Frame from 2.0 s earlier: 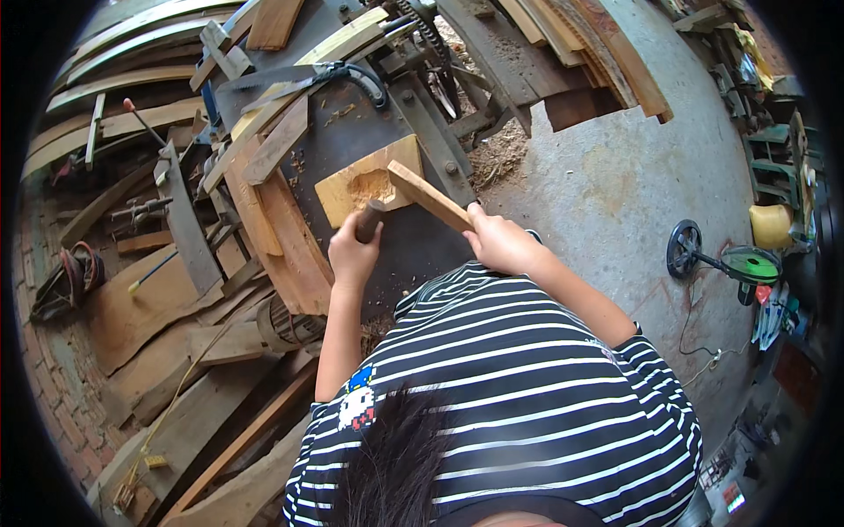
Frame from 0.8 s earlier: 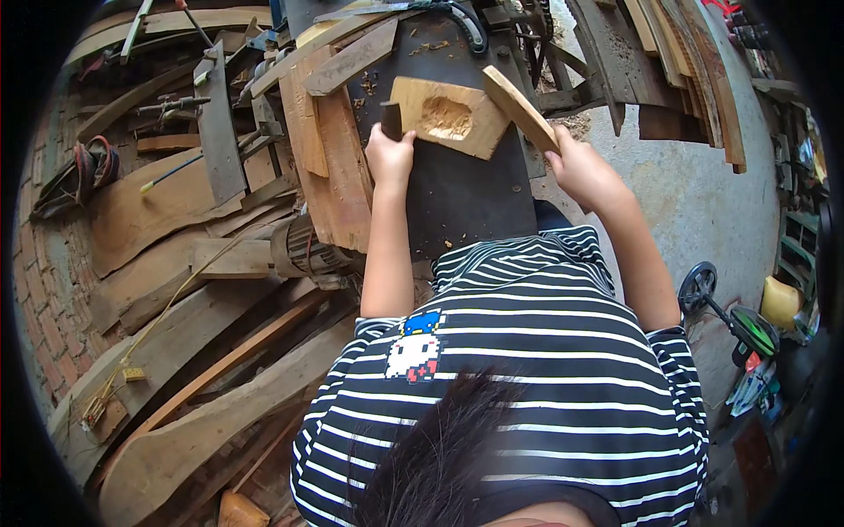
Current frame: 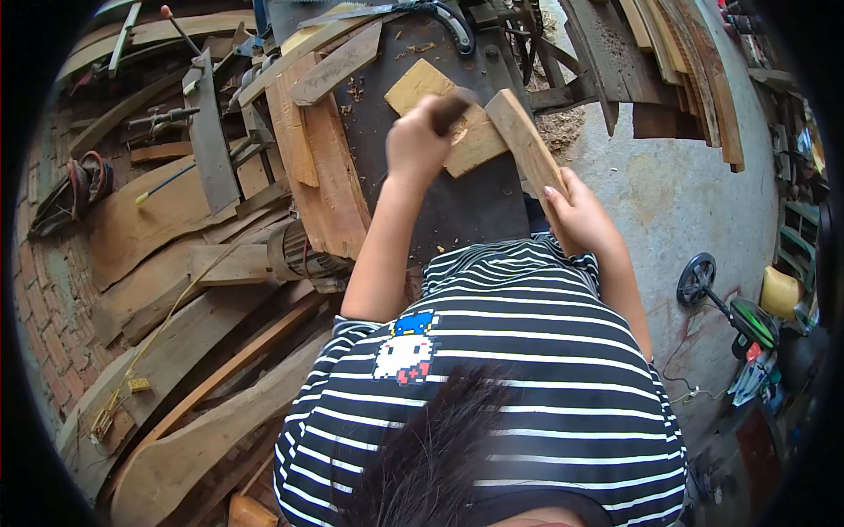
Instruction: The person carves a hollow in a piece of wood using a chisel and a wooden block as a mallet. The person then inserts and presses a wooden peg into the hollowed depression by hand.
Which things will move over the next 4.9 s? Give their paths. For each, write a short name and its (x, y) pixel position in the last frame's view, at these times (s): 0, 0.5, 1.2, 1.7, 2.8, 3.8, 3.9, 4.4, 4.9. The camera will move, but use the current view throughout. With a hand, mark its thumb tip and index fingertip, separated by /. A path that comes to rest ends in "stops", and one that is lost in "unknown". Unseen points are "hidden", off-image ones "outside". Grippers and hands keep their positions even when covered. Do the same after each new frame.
chisel with dark wooden handle: (446, 113) (568, 157) (564, 126) (555, 124) (520, 117) (401, 67) (387, 62) (344, 111) (364, 125)
flat wooden mallet slat: (535, 161) (634, 184) (615, 178) (664, 171) (579, 162) (588, 189) (588, 191) (576, 194) (565, 196)
wood block with carved hollow: (451, 124) (451, 124) (451, 124) (451, 124) (451, 124) (451, 124) (451, 124) (396, 149) (409, 150)
left hand: (455, 123)/(444, 108) (558, 158)/(561, 146) (563, 137)/(566, 115) (553, 135)/(553, 116) (524, 129)/(526, 108) (455, 66)/(452, 59) (409, 34)/(406, 29) (370, 127)/(340, 126) (392, 144)/(343, 135)
right hand: (551, 188)/(555, 177) (632, 208)/(631, 199) (639, 205)/(630, 196) (655, 197)/(650, 194) (577, 185)/(572, 186) (588, 210)/(584, 204) (589, 212)/(586, 206) (581, 220)/(583, 216) (574, 225)/(579, 222)

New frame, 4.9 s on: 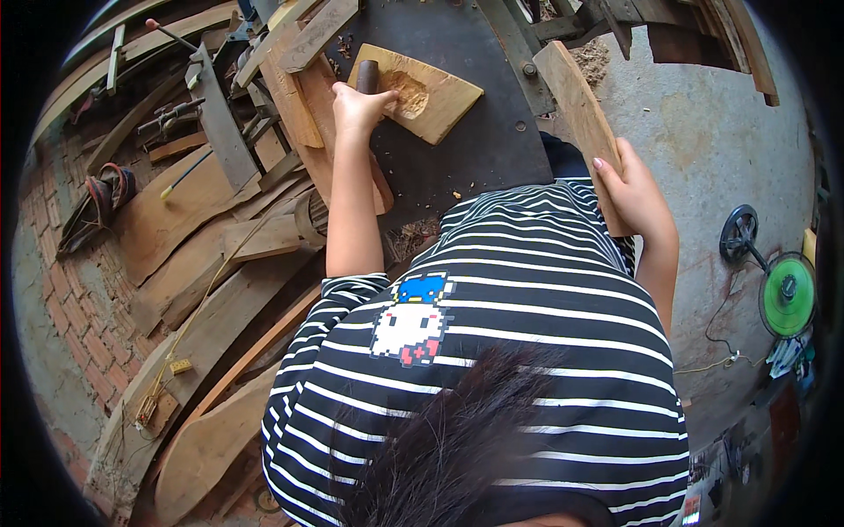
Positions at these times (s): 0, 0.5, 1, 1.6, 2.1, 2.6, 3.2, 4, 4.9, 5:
chisel with dark wooden handle: (367, 79) (372, 74) (371, 86) (379, 83) (369, 83) (373, 81) (390, 119) (546, 129) (598, 113) (596, 108)
flat wooden mallet slat: (587, 129) (523, 118) (517, 100) (517, 97) (517, 98) (517, 96) (534, 99) (595, 88) (724, 139) (766, 180)
wood block with carved hollow: (415, 96) (414, 89) (418, 86) (421, 86) (423, 87) (423, 87) (447, 68) (386, 69) stops
left hand: (397, 93)/(348, 92) (405, 89)/(352, 76) (396, 90)/(364, 87) (419, 87)/(357, 74) (411, 88)/(355, 86) (410, 87)/(356, 84) (416, 117)/(387, 113) (545, 140)/(543, 114) (591, 127)/(591, 108) (589, 124)/(590, 103)
right hand: (599, 160)/(605, 158) (555, 160)/(567, 154) (547, 147)/(560, 136) (549, 144)/(561, 133) (549, 145)/(561, 134) (549, 140)/(560, 127) (564, 145)/(577, 139) (610, 119)/(612, 101) (693, 193)/(700, 173) (714, 217)/(731, 192)

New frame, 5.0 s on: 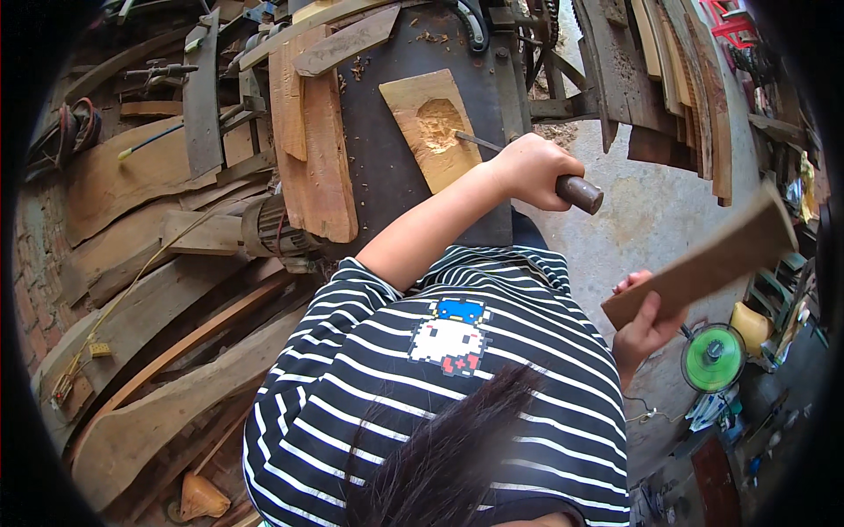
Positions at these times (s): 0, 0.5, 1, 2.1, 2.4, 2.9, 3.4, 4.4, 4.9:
chisel with dark wooden handle: (570, 190) (565, 161) (566, 148) (547, 139) (543, 142) (529, 175) (398, 105) (395, 115) (397, 115)
flat wooden mallet slat: (704, 266) (659, 209) (708, 227) (594, 166) (683, 221) (712, 235) (669, 217) (651, 191) (635, 198)
wood block with carved hollow: (434, 126) (434, 126) (434, 126) (434, 126) (434, 126) (434, 126) (406, 121) stops
left hand: (560, 202)/(566, 184) (561, 179)/(571, 157) (566, 162)/(567, 146) (550, 157)/(551, 135) (546, 158)/(548, 136) (528, 184)/(533, 163) (417, 123)/(389, 114) (423, 135)/(391, 114) (421, 132)/(400, 114)
right hand: (654, 292)/(671, 273) (626, 269)/(632, 255) (672, 263)/(674, 243) (571, 203)/(579, 188) (661, 240)/(657, 215) (688, 246)/(699, 229) (648, 238)/(648, 227) (638, 210)/(633, 205) (621, 215)/(617, 212)

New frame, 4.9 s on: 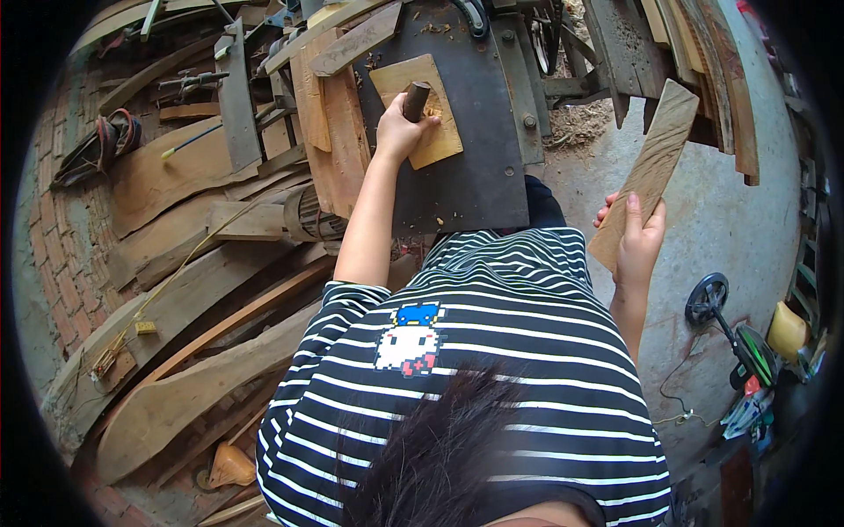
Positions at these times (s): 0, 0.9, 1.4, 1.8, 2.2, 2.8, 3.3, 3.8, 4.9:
chisel with dark wooden handle: (414, 104) (431, 78) (429, 83) (411, 88) (405, 101) (446, 116) (560, 182) (599, 154) (591, 143)
flat wooden mallet slat: (649, 174) (621, 217) (503, 176) (495, 169) (509, 170) (544, 151) (605, 196) (624, 257) (649, 173)
left hand: (438, 118)/(418, 103) (442, 94)/(421, 91) (439, 101)/(417, 100) (430, 103)/(404, 107) (423, 117)/(399, 112) (441, 127)/(436, 110) (547, 180)/(559, 167) (588, 155)/(594, 146) (575, 150)/(579, 140)
right hand: (633, 193)/(631, 190) (591, 242)/(597, 237) (528, 223)/(537, 211) (532, 212)/(538, 199) (540, 209)/(547, 198) (556, 188)/(562, 184) (591, 226)/(599, 219) (605, 278)/(613, 272) (638, 200)/(642, 196)

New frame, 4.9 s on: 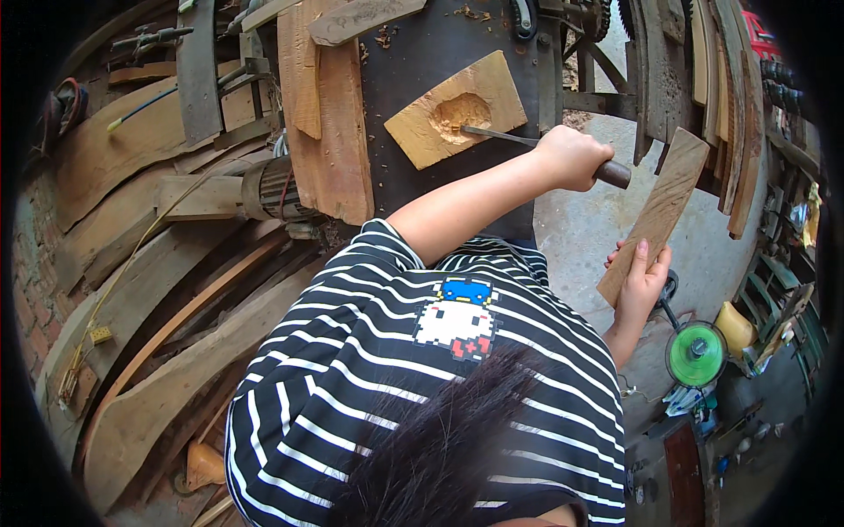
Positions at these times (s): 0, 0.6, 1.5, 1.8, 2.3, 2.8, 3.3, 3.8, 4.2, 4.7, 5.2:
chisel with dark wooden handle: (605, 171) (605, 160) (593, 137) (582, 144) (569, 158) (569, 189) (555, 240) (569, 195) (558, 199) (557, 197) (553, 194)
flat wooden mallet slat: (657, 217) (668, 223) (677, 207) (712, 251) (597, 225) (629, 281) (599, 284) (625, 306) (622, 301) (630, 354) (618, 304)
left hand: (588, 175)/(593, 165) (592, 162)/(592, 153) (582, 137)/(582, 127) (574, 148)/(577, 134) (556, 165)/(563, 150) (557, 193)/(570, 181) (541, 243)/(564, 234) (557, 198)/(561, 185) (547, 200)/(555, 187) (546, 198)/(556, 185) (541, 195)/(551, 182)
right hand: (643, 241)/(644, 234) (656, 247)/(654, 242) (661, 219)/(656, 211) (700, 252)/(695, 236) (592, 243)/(586, 240) (627, 286)/(619, 279) (594, 287)/(585, 283) (616, 304)/(606, 294) (616, 311)/(602, 301) (619, 326)/(607, 310) (608, 295)/(597, 282)

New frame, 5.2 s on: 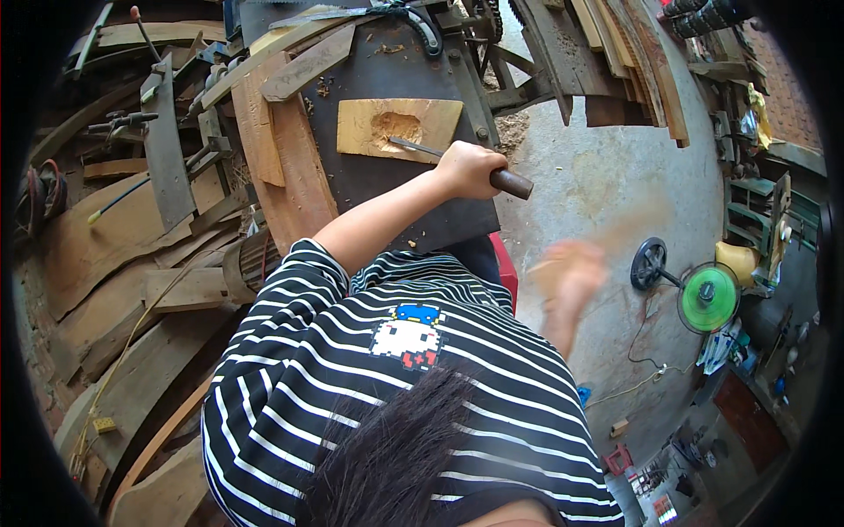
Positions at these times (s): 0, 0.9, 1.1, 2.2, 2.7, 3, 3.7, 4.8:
chisel with dark wooden handle: (505, 182) (304, 96) (286, 109) (364, 134) (377, 95) stops
flat wooden mallet slat: (601, 244) (479, 225) (467, 206) (444, 234) (429, 235) stops
left hand: (495, 187)/(499, 172) (322, 81)/(314, 84) (311, 92)/(303, 97) (387, 140)/(359, 146) (396, 113)/(352, 85) stops
right hand: (589, 243)/(574, 238) (496, 250)/(500, 244) (486, 247)/(496, 236) (478, 239)/(463, 219) (412, 156)/(410, 125) (411, 155)/(420, 130) (408, 139)/(414, 126) (396, 139)/(400, 139)

